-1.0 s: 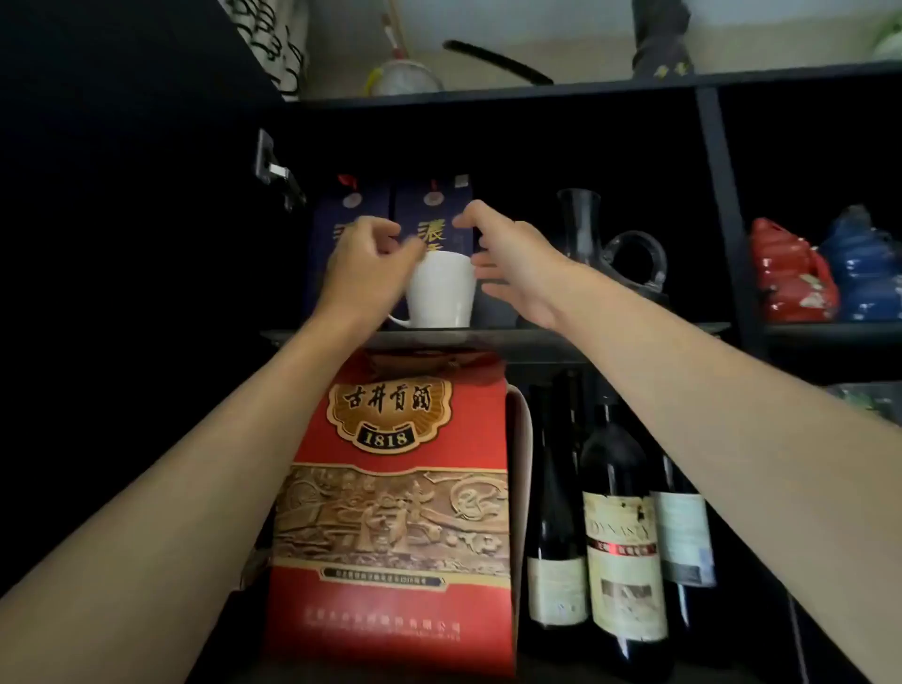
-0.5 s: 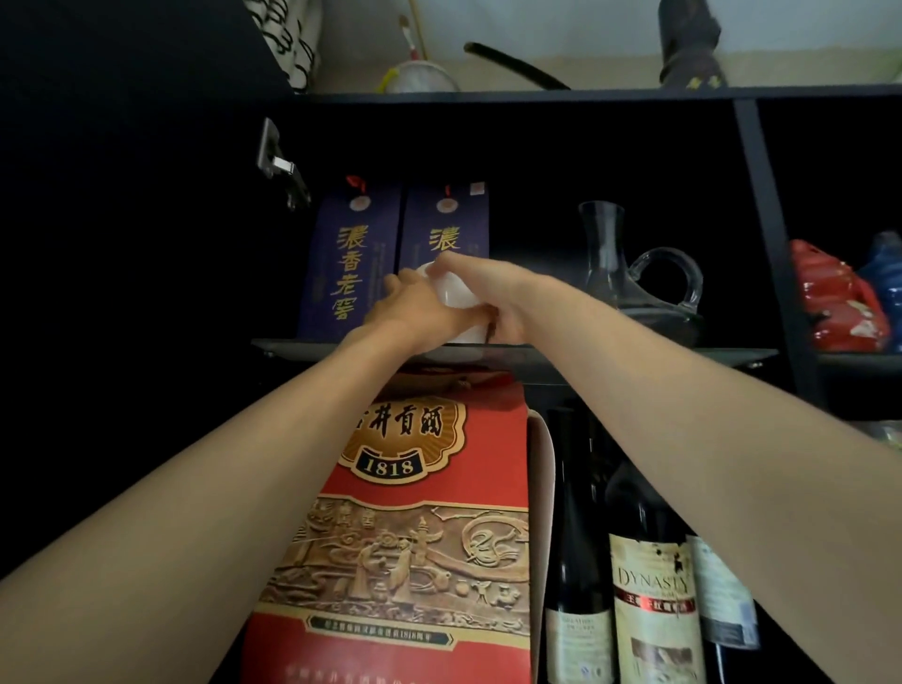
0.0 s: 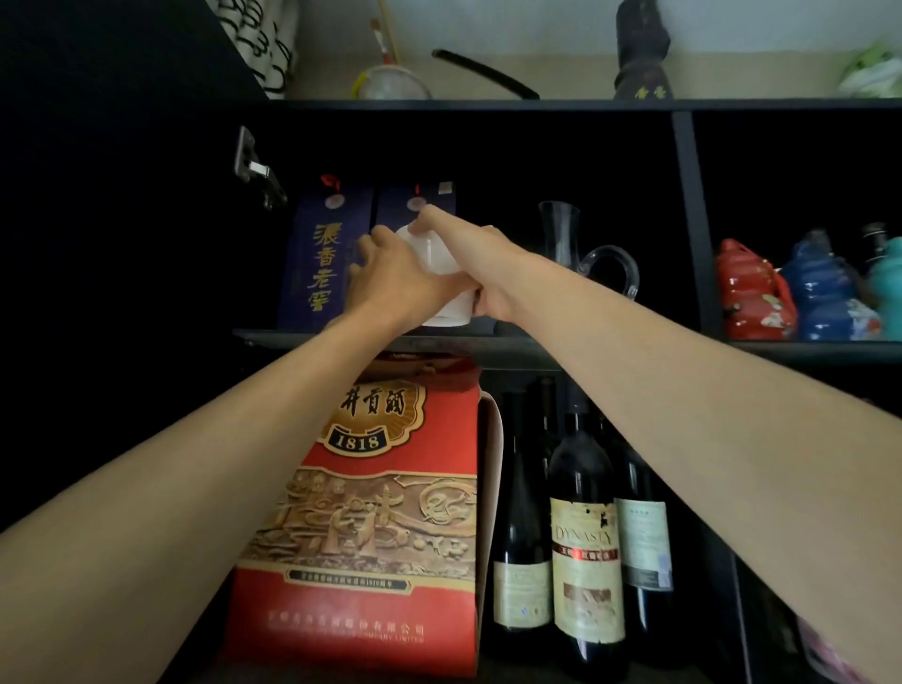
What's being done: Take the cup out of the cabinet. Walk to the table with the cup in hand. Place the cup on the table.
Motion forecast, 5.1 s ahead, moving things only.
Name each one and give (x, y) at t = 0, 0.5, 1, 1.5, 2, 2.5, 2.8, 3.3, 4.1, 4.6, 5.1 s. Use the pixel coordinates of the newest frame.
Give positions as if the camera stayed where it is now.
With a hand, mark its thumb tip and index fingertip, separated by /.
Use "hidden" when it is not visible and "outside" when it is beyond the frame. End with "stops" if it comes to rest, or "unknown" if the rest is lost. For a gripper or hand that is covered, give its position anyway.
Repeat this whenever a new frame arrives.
white mug with a spoon: (438, 278) (611, 446) outside hidden hidden hidden hidden hidden hidden hidden hidden
left hand: (478, 272)/(387, 231) (727, 482)/(544, 385) outside unknown
right hand: (407, 227)/(429, 244) (594, 411)/(565, 401) outside unknown

